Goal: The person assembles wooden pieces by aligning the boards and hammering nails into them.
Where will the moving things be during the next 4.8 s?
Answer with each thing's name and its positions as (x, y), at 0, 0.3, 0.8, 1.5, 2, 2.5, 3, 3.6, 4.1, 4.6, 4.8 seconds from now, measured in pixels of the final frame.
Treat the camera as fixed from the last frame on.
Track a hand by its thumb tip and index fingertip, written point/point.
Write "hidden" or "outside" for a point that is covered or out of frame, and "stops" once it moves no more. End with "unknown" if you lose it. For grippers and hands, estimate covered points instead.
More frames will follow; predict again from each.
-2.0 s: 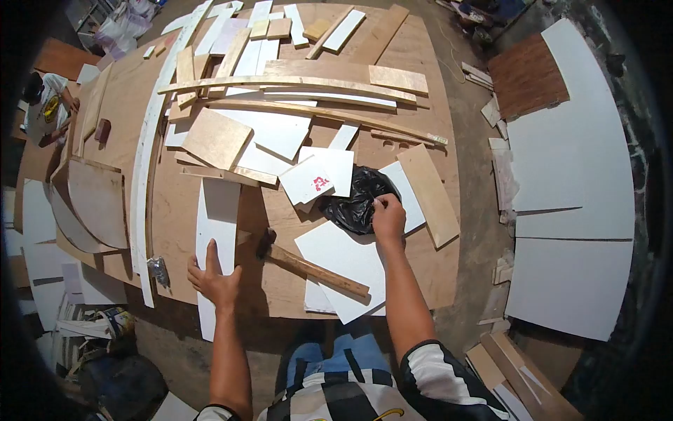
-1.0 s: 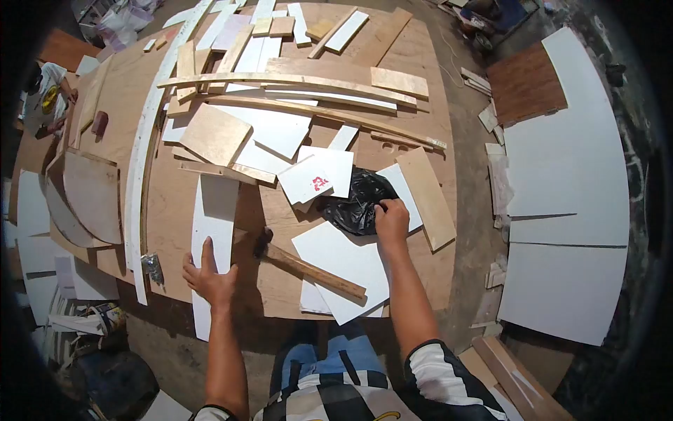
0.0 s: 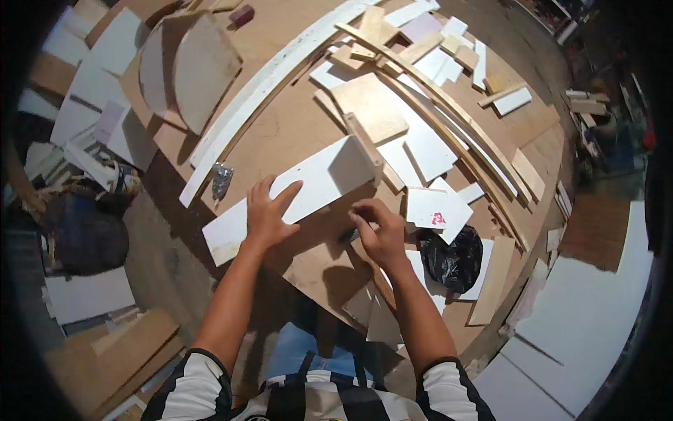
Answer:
long white board assembly with wooden crosspieces: (298, 195) (291, 193) (288, 192) (290, 197) (290, 191) (263, 184) (262, 216) (270, 224) (275, 224) (276, 219) (274, 217)
thin metal nail: (352, 213) (345, 192) (318, 194) (321, 185) hidden hidden hidden hidden hidden hidden hidden
left hand: (295, 225)/(299, 183) (297, 220)/(305, 182) (301, 218)/(304, 182) (308, 235)/(296, 209) (292, 223)/(294, 175) (266, 214)/(270, 186) (251, 259)/(281, 235) (257, 277)/(287, 253) (263, 276)/(290, 244) (263, 270)/(289, 237) (261, 269)/(286, 236)
right hand: (358, 217)/(358, 207) (355, 194)/(354, 188) (326, 193)/(325, 189) (328, 182)/(328, 176) (332, 231)/(334, 224) (320, 248)/(331, 241) (278, 268)/(294, 233) (270, 265)/(271, 253) (278, 260)/(284, 247) (274, 254)/(282, 241) (272, 252)/(281, 239)

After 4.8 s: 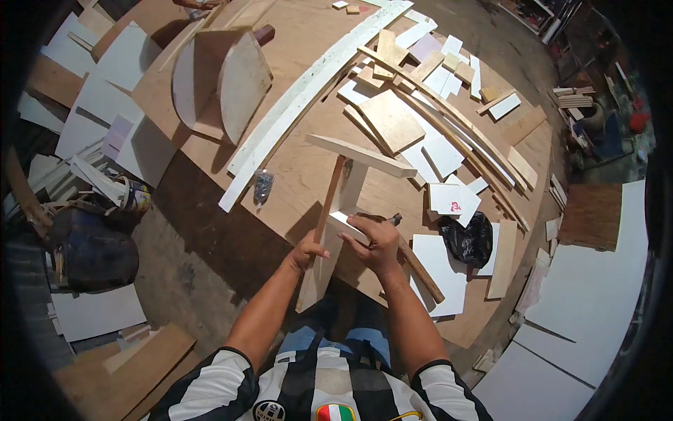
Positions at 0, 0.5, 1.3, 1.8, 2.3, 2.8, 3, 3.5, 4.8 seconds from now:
long white board assembly with wooden crosspieces: (336, 208) (327, 205) (315, 199) (328, 195) (341, 188) (339, 186) (338, 184) (339, 181) (339, 187)
small white block with red mark: (445, 199) (445, 199) (445, 199) (445, 199) (445, 197) (445, 196) (440, 199) (344, 228) hidden
left hand: (324, 256)/(339, 228) (323, 250)/(319, 212) (319, 226)/(324, 187) (330, 222)/(337, 185) (342, 210)/(354, 176) (344, 212)/(355, 177) (341, 211)/(354, 176) (342, 209)/(353, 174) (356, 210)/(352, 182)
right hand: (343, 234)/(351, 222) (336, 229)/(347, 215) (357, 250)/(362, 242) (375, 244)/(376, 243) (456, 207)/(446, 218) (443, 204)/(438, 215) (439, 209)/(438, 216) (337, 238)/(348, 241) (349, 247)/(352, 241)

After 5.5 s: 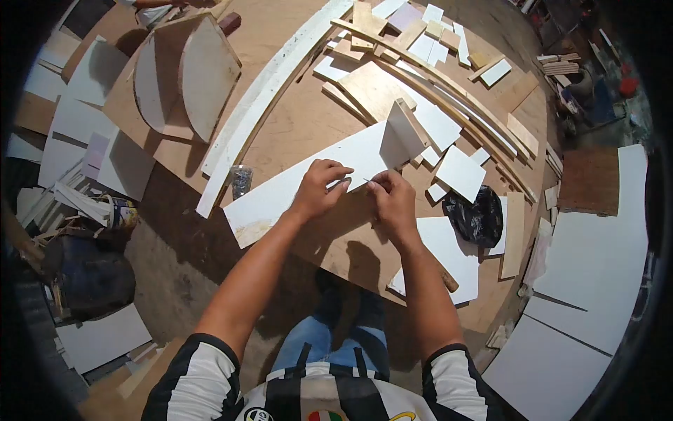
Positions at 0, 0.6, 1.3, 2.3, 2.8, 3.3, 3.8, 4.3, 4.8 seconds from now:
claw hammer with wooden handle: (433, 263) (433, 263) (433, 263) (433, 263) (433, 263) (433, 263) (427, 256) (423, 252) (420, 249)
thin metal nail: (367, 181) (350, 231) hidden hidden (362, 232) (366, 178) stops
left hand: (346, 183)/(348, 170) (341, 184)/(347, 164) (344, 199)/(341, 150) (343, 197)/(344, 153) (348, 194)/(348, 161) (350, 188)/(352, 169) (352, 183)/(353, 172) (357, 183)/(359, 179) (361, 182)/(358, 178)
right hand: (374, 183)/(373, 178) (354, 227)/(357, 223) (352, 202)/(362, 196) (369, 208)/(377, 201) (362, 233)/(366, 225) (376, 177)/(375, 172) (367, 177)/(368, 174) (368, 186)/(373, 174) (393, 233)/(403, 218)

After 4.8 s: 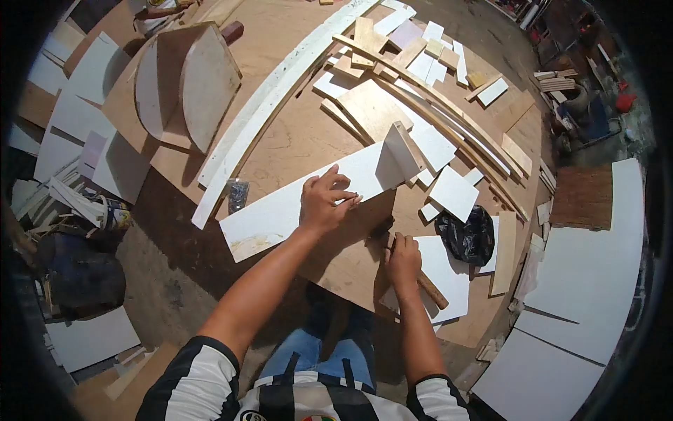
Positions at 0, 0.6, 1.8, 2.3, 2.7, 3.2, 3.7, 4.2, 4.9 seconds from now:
claw hammer with wooden handle: (412, 269) (405, 269) (383, 237) (392, 231) (379, 202) (378, 202) (378, 203) (378, 203) (382, 234)
right hand: (386, 251)/(396, 237) (397, 254)/(400, 245) (373, 243)/(389, 203) (378, 232)/(399, 199) (368, 202)/(378, 180) (370, 205)/(377, 184) (370, 204)/(376, 183) (369, 205)/(379, 180) (375, 232)/(382, 197)

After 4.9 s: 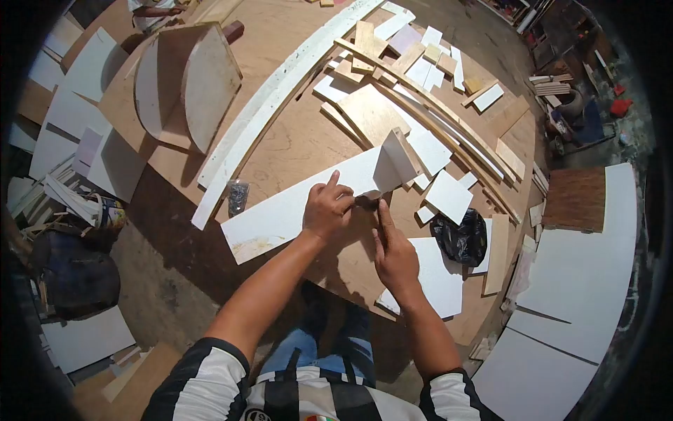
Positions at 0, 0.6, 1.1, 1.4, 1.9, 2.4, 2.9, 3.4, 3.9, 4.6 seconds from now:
claw hammer with wooden handle: (383, 237) (396, 239) (380, 238) (387, 243) (373, 239) (373, 237) (375, 235) (379, 234) (383, 228) (369, 209)
left hand: (353, 206)/(353, 203) (361, 222)/(355, 180) (336, 221)/(331, 167) stops
right hand: (375, 235)/(383, 201) (387, 236)/(402, 206) (372, 240)/(386, 209) (376, 243)/(396, 216) (371, 245)/(375, 212) (369, 237)/(381, 206) (369, 241)/(376, 206) (371, 241)/(384, 205) (372, 230)/(388, 203) (354, 192)/(359, 201)

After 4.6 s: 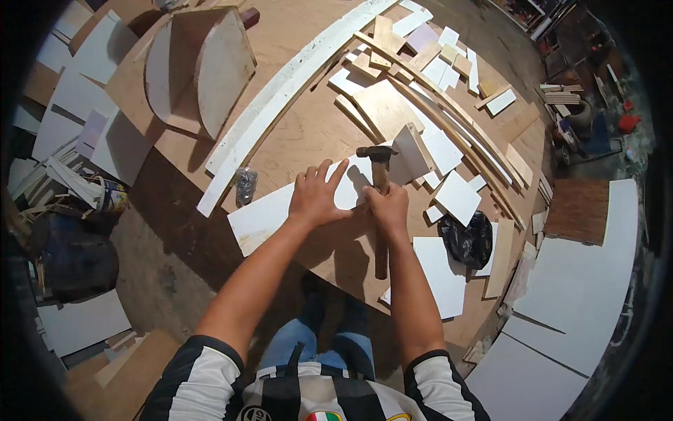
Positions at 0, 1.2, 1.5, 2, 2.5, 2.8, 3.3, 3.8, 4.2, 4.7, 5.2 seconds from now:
claw hammer with wooden handle: (381, 205) (400, 226) (394, 224) (401, 223) (428, 209) (394, 222) (424, 215) (392, 227) (391, 226) (401, 225) (394, 211)
right hand: (367, 187)/(372, 197) (388, 223)/(396, 208) (382, 225)/(394, 206) (393, 227)/(409, 196) (414, 215)/(441, 185) (384, 225)/(401, 196) (408, 219)/(434, 192) (381, 227)/(400, 200) (383, 225)/(400, 195) (393, 227)/(414, 199) (379, 210)/(392, 180)

